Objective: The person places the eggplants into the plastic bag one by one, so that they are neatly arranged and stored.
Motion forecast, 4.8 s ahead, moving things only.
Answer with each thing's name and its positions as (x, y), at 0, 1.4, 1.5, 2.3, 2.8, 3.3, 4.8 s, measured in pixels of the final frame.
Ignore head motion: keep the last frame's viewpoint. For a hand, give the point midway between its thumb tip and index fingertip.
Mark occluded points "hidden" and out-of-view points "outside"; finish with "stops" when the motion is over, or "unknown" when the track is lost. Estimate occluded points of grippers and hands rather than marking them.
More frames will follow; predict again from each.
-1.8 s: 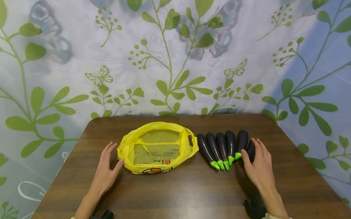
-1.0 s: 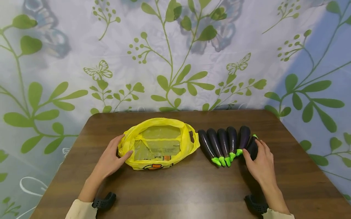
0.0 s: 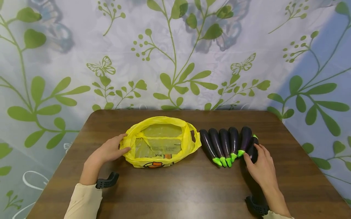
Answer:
dark purple eggplant with green stem: (253, 148) (252, 148) (253, 148) (252, 147) (253, 146) (256, 144) (260, 132)
right hand: (254, 149) (253, 150) (253, 150) (253, 150) (255, 150) (259, 148) (265, 127)

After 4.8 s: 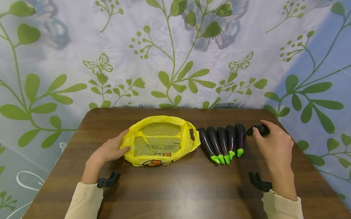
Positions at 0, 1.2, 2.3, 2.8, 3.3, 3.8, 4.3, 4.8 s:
dark purple eggplant with green stem: (258, 130) (229, 124) (204, 123) (194, 123) (183, 124) (175, 125) (166, 128) (157, 131)
right hand: (262, 125) (235, 119) (212, 120) (201, 121) (189, 124) (180, 125) (170, 128) (160, 131)

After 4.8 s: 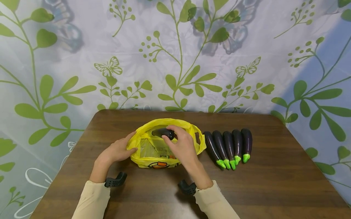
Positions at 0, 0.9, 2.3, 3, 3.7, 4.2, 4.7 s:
dark purple eggplant with green stem: (163, 133) (159, 138) (151, 143) (148, 144) (145, 146) stops
right hand: (166, 133) (158, 138) (150, 148) (149, 152) (147, 156) stops

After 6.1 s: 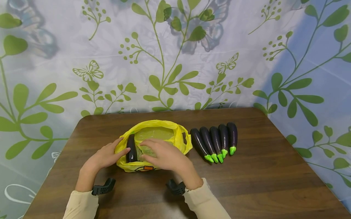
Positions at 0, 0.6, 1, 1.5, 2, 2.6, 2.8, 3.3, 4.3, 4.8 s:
right hand: (142, 152) (149, 146) (154, 141) (162, 137) (172, 132) (182, 128) (185, 127) (193, 123) (211, 119) (221, 117)

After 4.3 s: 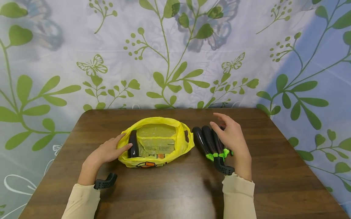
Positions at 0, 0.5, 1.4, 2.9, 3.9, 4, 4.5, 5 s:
right hand: (215, 119) (225, 117) (233, 120) (238, 128) (239, 132) (240, 132) stops

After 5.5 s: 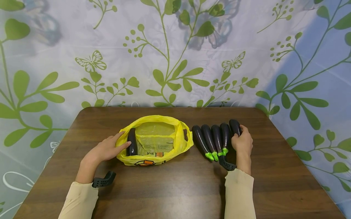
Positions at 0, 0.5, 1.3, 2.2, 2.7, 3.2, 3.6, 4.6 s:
dark purple eggplant with green stem: (236, 130) (237, 128) (238, 125) (236, 124) (234, 123) (233, 121) (232, 121) (229, 119)
right hand: (242, 130) (244, 128) (245, 125) (242, 123) (241, 122) (239, 121) (238, 120) (235, 119)

